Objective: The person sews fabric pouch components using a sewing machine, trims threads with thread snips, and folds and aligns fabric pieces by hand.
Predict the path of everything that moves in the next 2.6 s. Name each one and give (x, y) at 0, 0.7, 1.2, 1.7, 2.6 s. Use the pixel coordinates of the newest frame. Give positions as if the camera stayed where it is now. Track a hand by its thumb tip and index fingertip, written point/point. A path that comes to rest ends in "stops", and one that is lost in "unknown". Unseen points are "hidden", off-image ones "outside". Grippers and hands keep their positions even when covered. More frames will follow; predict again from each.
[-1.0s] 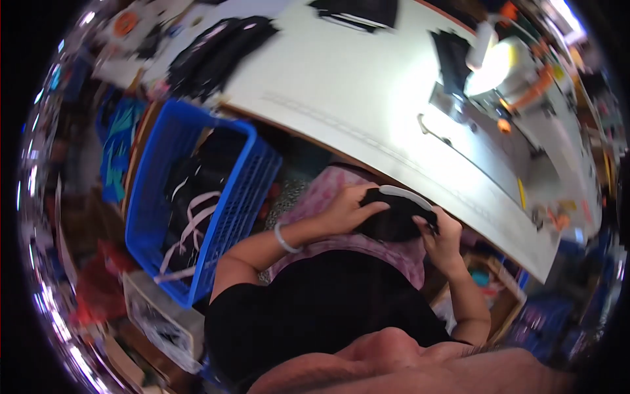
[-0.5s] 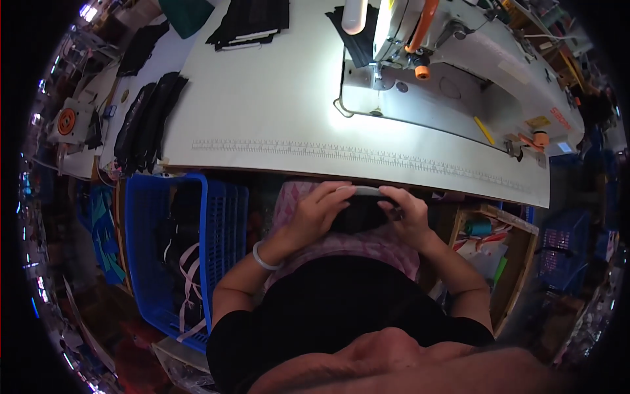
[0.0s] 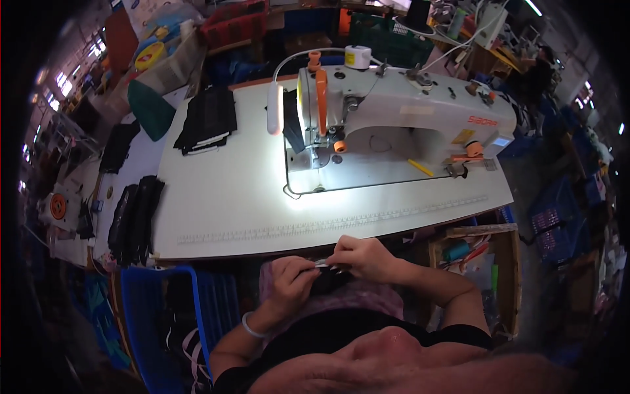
black fabric pouch with grey trim: (330, 276) (328, 283) (335, 288) (343, 284) (323, 245)
left hand: (317, 275)/(317, 273) (321, 280)/(323, 274) (328, 287)/(325, 281) (334, 283)/(328, 280) (317, 232)/(312, 227)
right hand: (340, 263)/(330, 258) (344, 280)/(337, 273) (346, 286)/(340, 279) (354, 274)/(344, 272) (338, 228)/(335, 217)

